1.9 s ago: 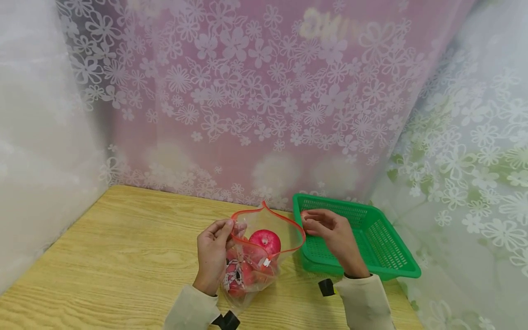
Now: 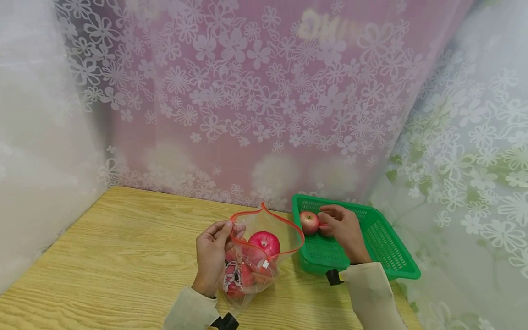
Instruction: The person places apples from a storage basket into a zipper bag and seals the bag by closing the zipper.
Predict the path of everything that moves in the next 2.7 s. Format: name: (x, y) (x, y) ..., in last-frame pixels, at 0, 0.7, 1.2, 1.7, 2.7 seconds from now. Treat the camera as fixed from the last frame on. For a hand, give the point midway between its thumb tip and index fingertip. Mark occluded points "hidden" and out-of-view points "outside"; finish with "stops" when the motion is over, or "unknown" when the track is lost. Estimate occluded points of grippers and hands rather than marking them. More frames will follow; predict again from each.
right hand: (324, 210) (327, 209) (329, 207) (331, 207) (337, 209)

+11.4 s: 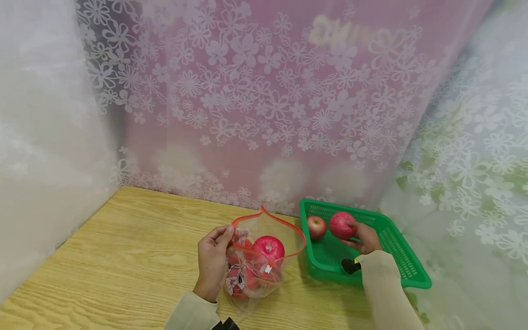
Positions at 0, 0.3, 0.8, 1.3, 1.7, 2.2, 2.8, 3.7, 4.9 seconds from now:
large red apple: (342, 225) (340, 228) (338, 231) (335, 236) (334, 237) (334, 238) (323, 232) (291, 233) (268, 240)
right hand: (354, 222) (353, 224) (350, 225) (348, 230) (349, 230) (349, 228) (337, 223) (303, 221) (289, 227)

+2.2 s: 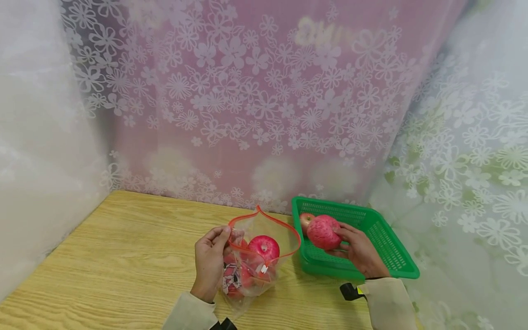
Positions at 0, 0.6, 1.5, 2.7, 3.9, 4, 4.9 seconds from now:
large red apple: (324, 233) (313, 228) (283, 230) (260, 237) stops
right hand: (339, 223) (327, 219) (293, 217) (280, 224) (290, 241) (289, 244) (269, 265)

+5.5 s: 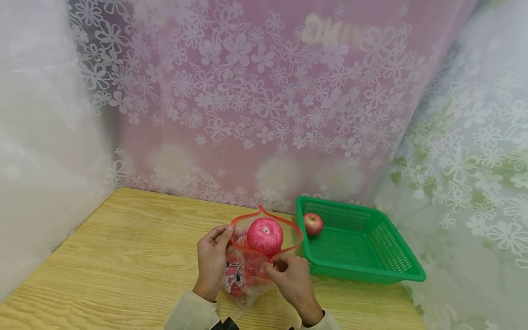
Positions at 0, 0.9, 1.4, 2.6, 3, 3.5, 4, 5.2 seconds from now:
clear zipper bag with red zip: (255, 258) (251, 255) (250, 258) (254, 249) (247, 248) (243, 235) (240, 237) (239, 241)
large red apple: (265, 237) (255, 228) (248, 226) (253, 228) (259, 238) (250, 227) (246, 234) (248, 243)
left hand: (239, 226) (235, 225) (230, 228) (230, 203) (219, 199) (206, 196) (203, 200) (209, 204)
right hand: (271, 265) (283, 249) (284, 245) (299, 236) (302, 224) (297, 206) (292, 210) (294, 216)

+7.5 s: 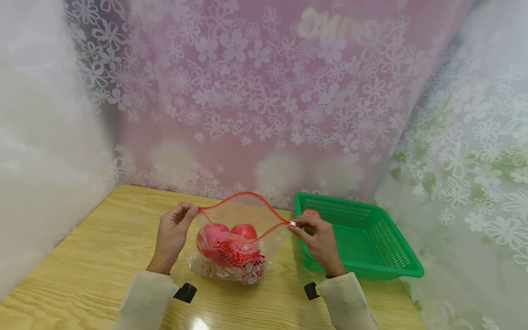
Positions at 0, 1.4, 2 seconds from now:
right hand: (296, 226) (305, 219) (323, 200)

